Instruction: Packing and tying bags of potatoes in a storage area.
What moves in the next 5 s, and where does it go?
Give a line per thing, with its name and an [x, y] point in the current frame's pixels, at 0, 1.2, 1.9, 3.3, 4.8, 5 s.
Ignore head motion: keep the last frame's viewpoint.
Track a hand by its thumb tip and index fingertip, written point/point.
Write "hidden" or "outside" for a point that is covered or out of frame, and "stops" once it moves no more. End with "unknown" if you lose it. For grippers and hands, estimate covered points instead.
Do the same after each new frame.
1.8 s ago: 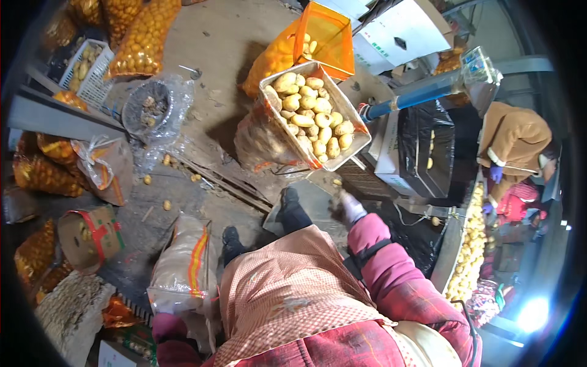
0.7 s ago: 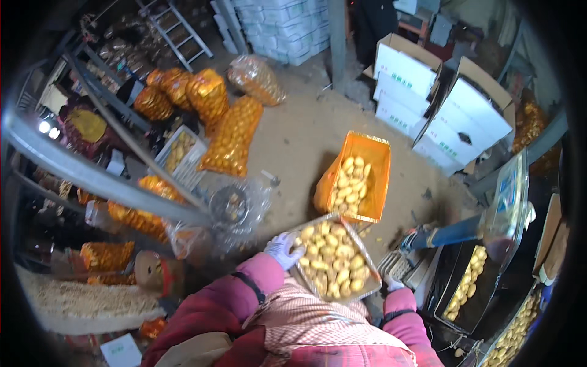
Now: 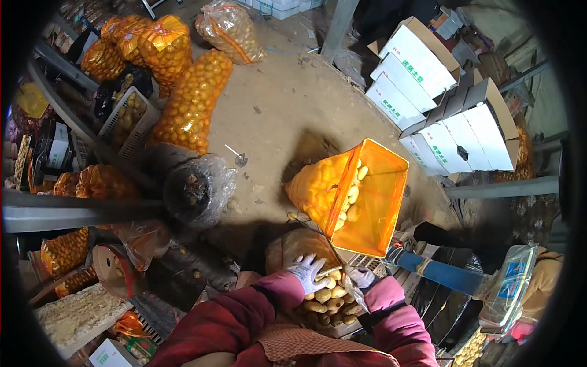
clear striped sack filled with potatoes: [314, 273] [305, 286] [302, 288] [314, 280] stops
left hand: [327, 281]/[322, 258] [270, 280]/[273, 281] [249, 287]/[249, 281] [258, 295]/[259, 287] [283, 306]/[290, 310] [281, 304]/[286, 309]
right hand: [351, 270]/[346, 269] [369, 304]/[358, 301] [354, 335]/[353, 336] [376, 283]/[373, 277] [378, 265]/[359, 270] [385, 269]/[375, 278]

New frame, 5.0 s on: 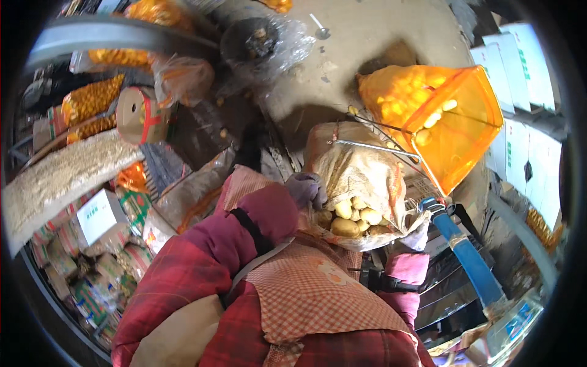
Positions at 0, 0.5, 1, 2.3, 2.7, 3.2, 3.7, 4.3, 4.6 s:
clear striped sack filled with potatoes: [353, 186] [307, 183] [263, 171] [241, 148] [200, 130] [260, 80] [340, 34] [376, 29] [374, 32]
left hand: [315, 187]/[317, 196] [253, 183]/[246, 184] [224, 162]/[224, 165] [215, 155]/[212, 155] [181, 141]/[185, 140] [208, 103]/[210, 105] outside/[285, 1] outside outside
right hand: [429, 214]/[414, 218] [380, 237]/[369, 232] [319, 195]/[315, 195] [275, 138]/[269, 151] [223, 132]/[222, 150] [338, 72]/[334, 89] [364, 104]/[348, 111] [370, 105]/[351, 101] [386, 115]/[379, 108]

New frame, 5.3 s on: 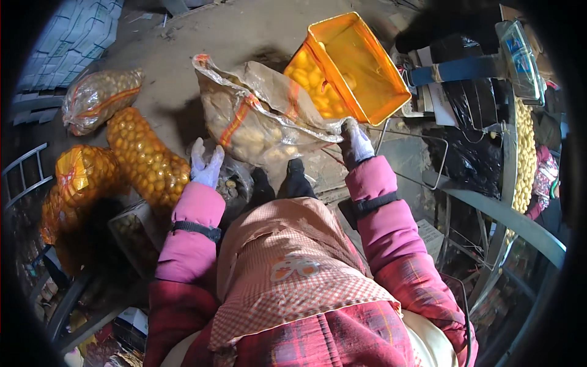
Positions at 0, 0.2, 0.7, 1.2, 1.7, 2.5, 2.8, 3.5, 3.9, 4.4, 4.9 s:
clear striped sack filled with potatoes: [260, 115] [263, 111] [261, 110] [251, 158] [306, 121] [293, 119] [303, 129] [271, 136] [272, 157] [267, 172] [256, 288]
striped sack holding spare bags: [254, 274] [254, 274] [254, 274] [254, 274] [254, 274] [254, 274] [254, 274] [254, 274] [254, 274] [251, 279] [251, 292]
left hand: [220, 148]/[199, 139] [211, 133]/[184, 127] [189, 78]/[201, 78] [179, 132]/[178, 122] [256, 56]/[261, 56] [290, 145]/[294, 122] [276, 135]/[278, 115] [313, 297]/[312, 294] [337, 278]/[338, 276] [267, 276]/[267, 281] [268, 286]/[274, 281]
right hand: [337, 128]/[336, 128] [338, 116]/[327, 115] [300, 123]/[288, 136] [284, 189]/[277, 201] [348, 150]/[332, 165] [387, 222]/[380, 222] [376, 216]/[371, 216] [334, 153]/[337, 137] [341, 131]/[355, 127] [321, 120]/[310, 100] [263, 286]/[263, 286]

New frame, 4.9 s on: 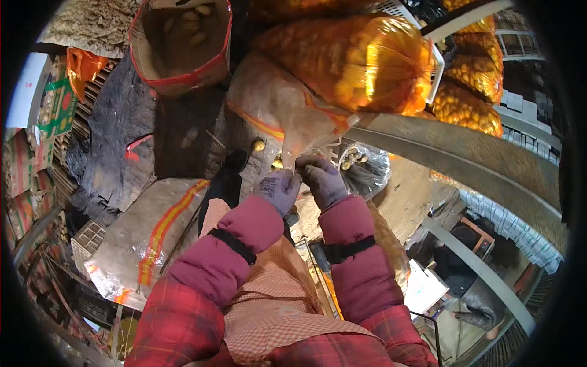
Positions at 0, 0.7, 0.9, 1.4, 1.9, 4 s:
striped sack holding spare bags: [284, 106] [285, 114] [287, 120] [287, 124] [303, 135] [367, 177]
left hand: [299, 175]/[289, 181] [308, 190]/[297, 191] [306, 186]/[298, 190] [326, 202]/[315, 204] [307, 187]/[299, 187] [389, 242]/[389, 222]
right hand: [307, 168]/[299, 159] [309, 153]/[307, 152] [313, 150]/[312, 149] [333, 169]/[331, 167] [368, 193]/[366, 195] [461, 283]/[464, 268]

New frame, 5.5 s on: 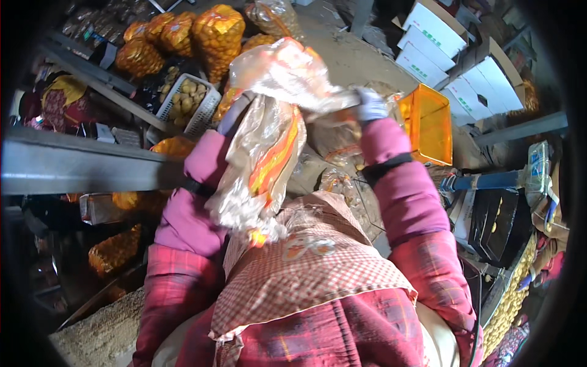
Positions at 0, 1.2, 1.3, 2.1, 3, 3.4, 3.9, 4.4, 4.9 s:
empty clear sack with orange stripes: [271, 138] [367, 156] [368, 157] [359, 200] [355, 224] [305, 187] [270, 114] [297, 216] [308, 229]
left hand: [216, 131]/[232, 122] [341, 159]/[343, 151] [337, 156]/[340, 148] [332, 239]/[344, 215] [318, 192]/[327, 187] [281, 208]/[277, 181] [185, 92]/[185, 76] [250, 202]/[251, 194] [297, 195]/[307, 185]
right hand: [356, 103]/[355, 90] [400, 171]/[397, 166] [406, 177]/[405, 170] [384, 220]/[378, 213] [400, 253]/[400, 246] [338, 193]/[339, 185] [374, 34]/[367, 23] [335, 226]/[339, 214] [327, 261]/[329, 257]

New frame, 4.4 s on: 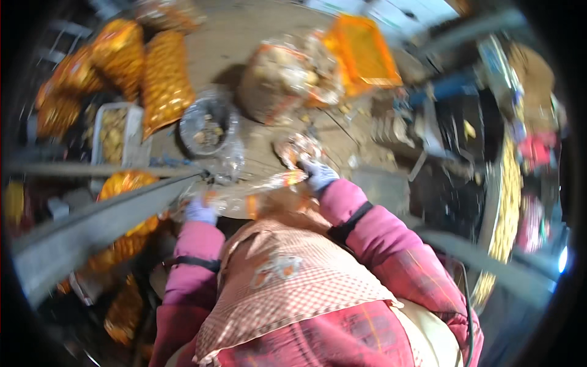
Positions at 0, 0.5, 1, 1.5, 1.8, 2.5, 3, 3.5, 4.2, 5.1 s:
empty clear sack with orange stripes: [261, 195] [278, 203] [385, 197] [412, 154] [418, 116] [399, 172] [402, 152] [408, 142] [376, 133] [409, 162]
left hand: [209, 202]/[206, 193] [249, 174]/[255, 160] [351, 222]/[345, 213] [382, 159]/[373, 139] [409, 172]/[401, 156] [402, 184]/[394, 180] [365, 189]/[352, 186] [387, 161]/[378, 157] [346, 150]/[337, 148] [406, 197]/[397, 200]
right hand: [304, 187]/[303, 173] [313, 226]/[313, 220] [418, 191]/[418, 182] [427, 125]/[419, 120] [434, 75]/[430, 66] [421, 163]/[415, 158] [430, 118]/[421, 116] [426, 104]/[415, 111] [397, 104]/[386, 102] [429, 175]/[419, 168]

